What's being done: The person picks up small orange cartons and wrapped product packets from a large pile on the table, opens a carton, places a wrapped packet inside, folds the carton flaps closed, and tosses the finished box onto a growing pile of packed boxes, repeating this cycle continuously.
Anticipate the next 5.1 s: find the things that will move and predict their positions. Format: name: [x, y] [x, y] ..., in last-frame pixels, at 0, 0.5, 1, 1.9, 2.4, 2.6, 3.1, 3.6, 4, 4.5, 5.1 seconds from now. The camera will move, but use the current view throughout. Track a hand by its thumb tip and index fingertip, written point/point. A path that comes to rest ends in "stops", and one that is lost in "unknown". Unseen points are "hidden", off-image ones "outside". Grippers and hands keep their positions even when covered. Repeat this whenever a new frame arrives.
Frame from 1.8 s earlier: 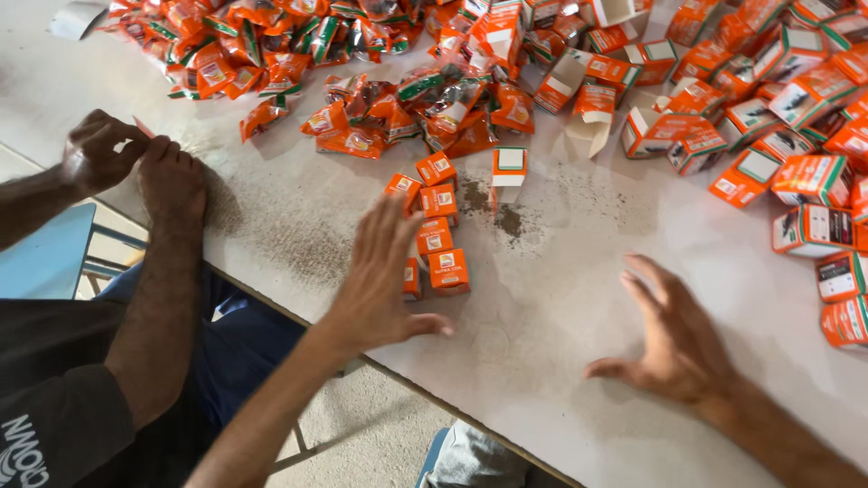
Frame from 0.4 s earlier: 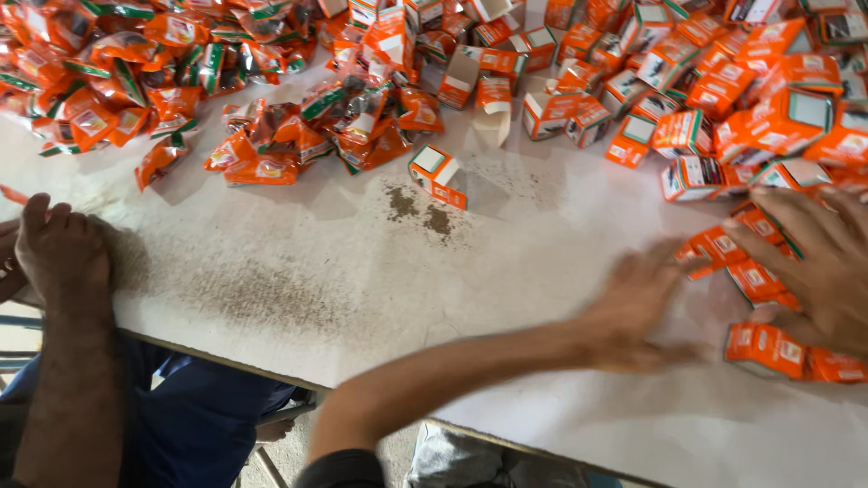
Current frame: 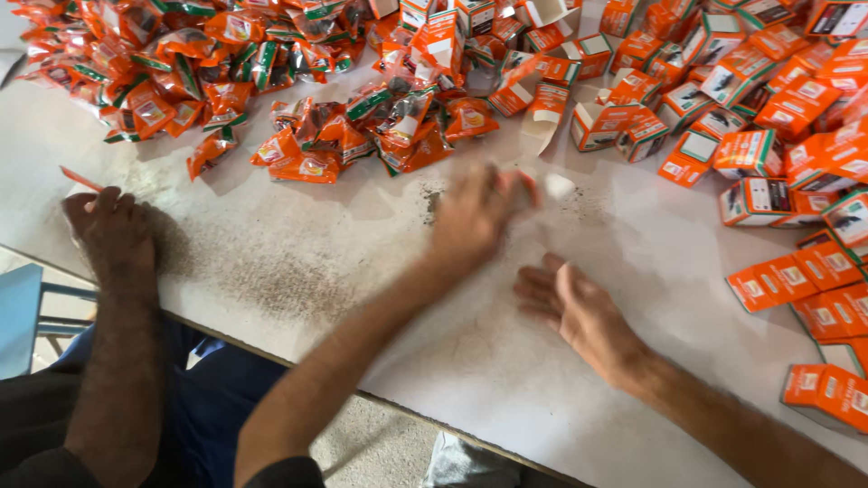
small orange carton: [523, 190] [545, 260] [563, 279] [559, 268] [557, 274] [567, 281] [564, 284] [715, 197] [690, 214] stops
orange and green wrapped packet: hidden [410, 103] [522, 269] [556, 274] hidden hidden hidden hidden hidden hidden hidden
small orange carton: [545, 113] [545, 113] [545, 113] [545, 113] [545, 113] [545, 113] [545, 113] [544, 107] [606, 253] [579, 256] [581, 260]
orange and green wrapped packet: [469, 119] [469, 119] [469, 119] [469, 119] [469, 119] [469, 119] [469, 119] [469, 119] [469, 119] [502, 193] [583, 265]
left hand: [506, 208]/[518, 169] [415, 115]/[398, 97] [518, 297]/[542, 274] [551, 261]/[543, 261] [555, 263]/[551, 265] [550, 276]/[571, 259] [557, 302]/[564, 295] [548, 136]/[538, 94] [518, 158]/[524, 135] [501, 207]/[501, 178] [567, 283]/[588, 259]
right hand: [566, 275]/[541, 260] [545, 288]/[559, 243] [555, 310]/[568, 264] [554, 304]/[585, 254] [560, 307]/[566, 273] [556, 306]/[570, 277] [560, 306]/[570, 281] [586, 269]/[620, 222] [577, 276]/[616, 232] [572, 290]/[588, 241] [569, 294]/[590, 248]

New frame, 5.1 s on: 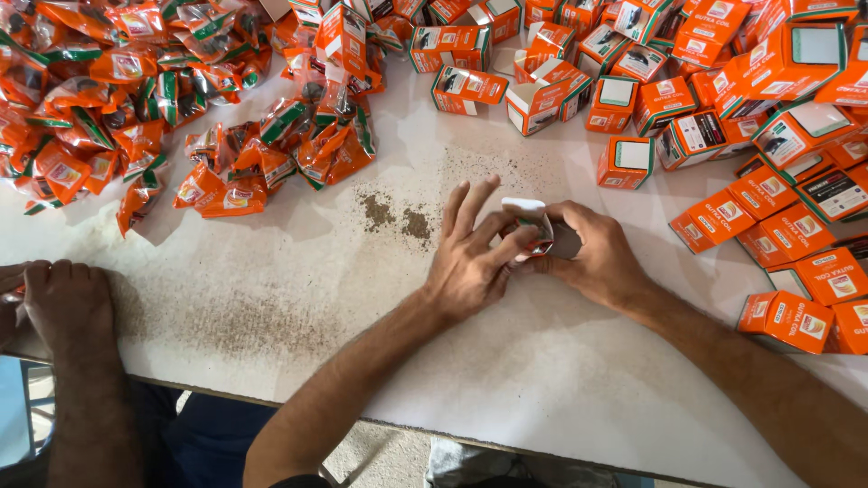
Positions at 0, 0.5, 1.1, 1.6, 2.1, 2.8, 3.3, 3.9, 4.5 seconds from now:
small orange carton: [529, 230] [526, 224] [524, 229] [528, 235] [534, 225] [633, 123] stops
small orange carton: [541, 100] [541, 100] [541, 100] [541, 100] [541, 100] [552, 203] [530, 223] [540, 223] [531, 225]
orange and green wrapped packet: hidden hidden hidden hidden hidden [460, 176] [438, 176] [533, 231] [528, 224]
left hand: [520, 257]/[533, 230] [527, 209]/[510, 214] [528, 224]/[525, 218] [526, 256]/[530, 229] [519, 253]/[523, 229] [470, 186]/[470, 159] [462, 192]/[463, 183] [537, 252]/[539, 220] [535, 218]/[525, 213]
right hand: [526, 266]/[538, 215] [530, 263]/[551, 200] [531, 258]/[539, 224] [531, 256]/[557, 223] [562, 249]/[553, 234] [550, 238]/[572, 184] [536, 252]/[548, 199] [537, 266]/[548, 226] [533, 264]/[564, 195]

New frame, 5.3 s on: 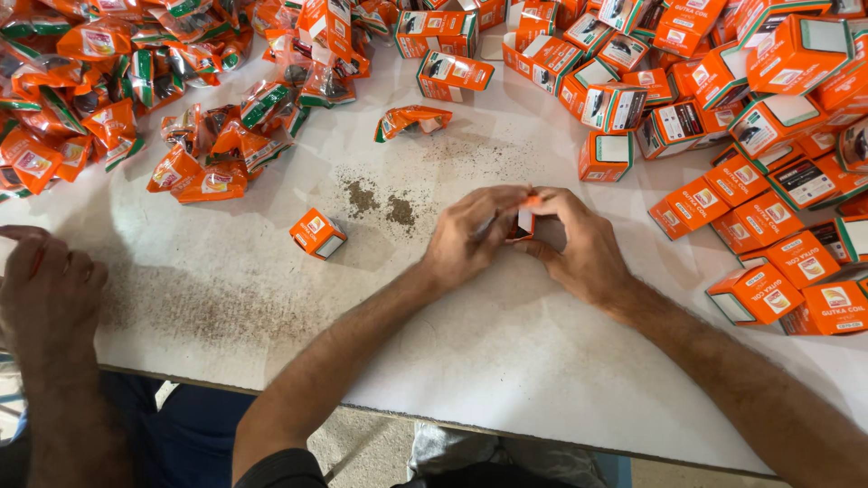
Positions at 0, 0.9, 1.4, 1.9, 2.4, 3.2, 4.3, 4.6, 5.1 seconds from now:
small orange carton: [521, 218] [550, 184] [670, 69] stops
orange and green wrapped packet: [412, 122] [412, 122] [412, 122] [457, 158] [525, 228] [519, 214] hidden hidden hidden
small orange carton: [454, 76] [454, 76] [562, 185] [531, 204] [523, 202] [518, 208] [522, 219] [532, 219] [687, 117]
small orange carton: [317, 235] [317, 235] [317, 235] [317, 235] [317, 235] [317, 235] [317, 235] [317, 235] [401, 229]
left hand: [510, 213]/[518, 196] [511, 239]/[513, 199] [542, 175]/[553, 166] [446, 160]/[458, 138] [516, 234]/[519, 205] [509, 204]/[508, 184] [519, 238]/[529, 218] [515, 245]/[531, 231] [420, 243]/[404, 194]
right hand: [518, 245]/[535, 206] [566, 218]/[546, 198] [535, 217]/[578, 145] [526, 234]/[546, 161] [521, 250]/[526, 201] [517, 243]/[535, 190] [524, 241]/[547, 202] [533, 240]/[534, 225] [481, 292]/[479, 243]

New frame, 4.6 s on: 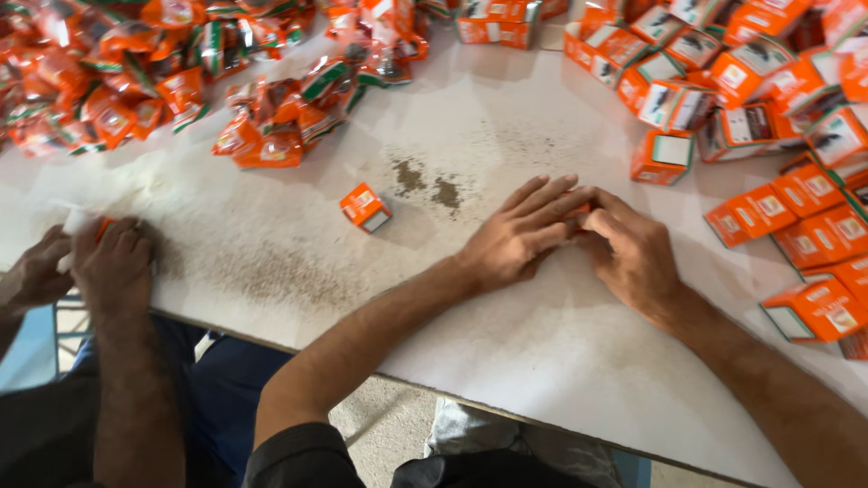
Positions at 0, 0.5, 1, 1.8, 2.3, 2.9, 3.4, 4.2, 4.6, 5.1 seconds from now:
small orange carton: [580, 214] [767, 118] [832, 50] stops
small orange carton: [365, 207] [449, 211] [800, 142] [773, 150] stops
small orange carton: [496, 24] [496, 24] [514, 22] [548, 220] [562, 206] [548, 201] [547, 206] [542, 210] [551, 214] [546, 226]
orange and green wrapped packet: [325, 84] [325, 84] [325, 84] [346, 73] [358, 66] [545, 208] [550, 218] [544, 212] hidden hidden
left hand: [560, 240]/[578, 226] [463, 229]/[453, 178] [494, 54]/outside [354, 89]/[350, 42] [381, 87]/[360, 48] [552, 216]/[550, 185] [549, 222]/[555, 191] [542, 201]/[545, 205] [538, 204]/[539, 208] [545, 255]/[553, 222]
right hand: [579, 236]/[582, 220] [520, 283]/[526, 232] [578, 202]/[591, 148] [541, 246]/[555, 192] [563, 237]/[576, 193] [564, 238]/[567, 199] [551, 245]/[568, 198] [553, 245]/[553, 207] [553, 244]/[559, 220] [554, 243]/[574, 208]

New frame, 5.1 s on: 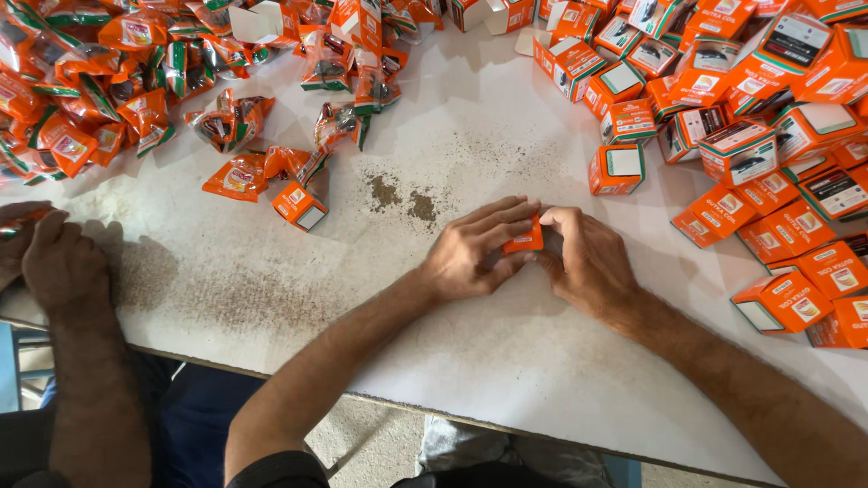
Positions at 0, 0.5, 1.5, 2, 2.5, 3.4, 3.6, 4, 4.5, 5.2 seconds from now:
small orange carton: [523, 235] [523, 229] [653, 110] stops
small orange carton: [355, 22] [355, 22] [512, 241] [522, 219] [538, 221] [530, 221] [528, 216] [526, 225] [528, 234] [617, 129]
orange and green wrapped packet: [293, 163] [293, 163] [293, 163] [394, 197] [535, 246] [527, 223] [530, 223] hidden hidden hidden
left hand: [524, 264]/[530, 230] [516, 260]/[530, 239] [500, 218]/[509, 218] [345, 171]/[348, 148] [531, 256]/[526, 232] [534, 224]/[512, 190] [527, 211]/[528, 206] [512, 216]/[525, 213] [528, 256]/[530, 227] [469, 202]/[471, 168]
right hand: [533, 250]/[550, 215] [537, 254]/[538, 234] [543, 239]/[532, 190] [530, 254]/[540, 202] [533, 262]/[538, 216] [527, 258]/[542, 213] [527, 257]/[550, 197] [536, 257]/[532, 217] [530, 257]/[554, 209] [601, 173]/[628, 128]

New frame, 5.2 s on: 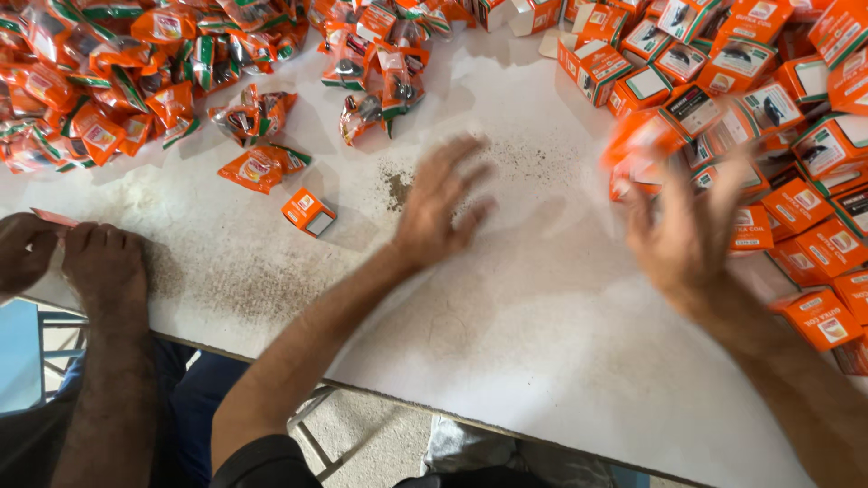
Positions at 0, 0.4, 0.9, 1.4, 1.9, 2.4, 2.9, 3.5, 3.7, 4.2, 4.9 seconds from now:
small orange carton: hidden hidden [442, 51] [557, 225] [537, 232] [544, 222] [539, 229] [535, 226] [535, 227] [544, 233] [545, 227]
orange and green wrapped packet: [361, 118] [361, 118] [361, 118] [391, 148] [415, 171] [553, 238] [541, 238] [531, 233] hidden hidden hidden
left hand: [485, 204]/[488, 170] outside [421, 54]/[409, 35] [349, 104]/[307, 44] [411, 175]/[400, 155] [537, 258]/[546, 221] [547, 232]/[530, 193] [516, 227]/[538, 218] [532, 225]/[532, 213] [543, 254]/[543, 233] [543, 258]/[552, 242]
right hand: [623, 179]/[654, 134] [524, 279]/[519, 226] [529, 255]/[569, 184] [534, 254]/[557, 191] [533, 266]/[543, 216] [541, 263]/[549, 213] [537, 270]/[555, 211] [555, 267]/[547, 221] [557, 258]/[549, 232] [552, 255]/[564, 224] [552, 256]/[555, 239]

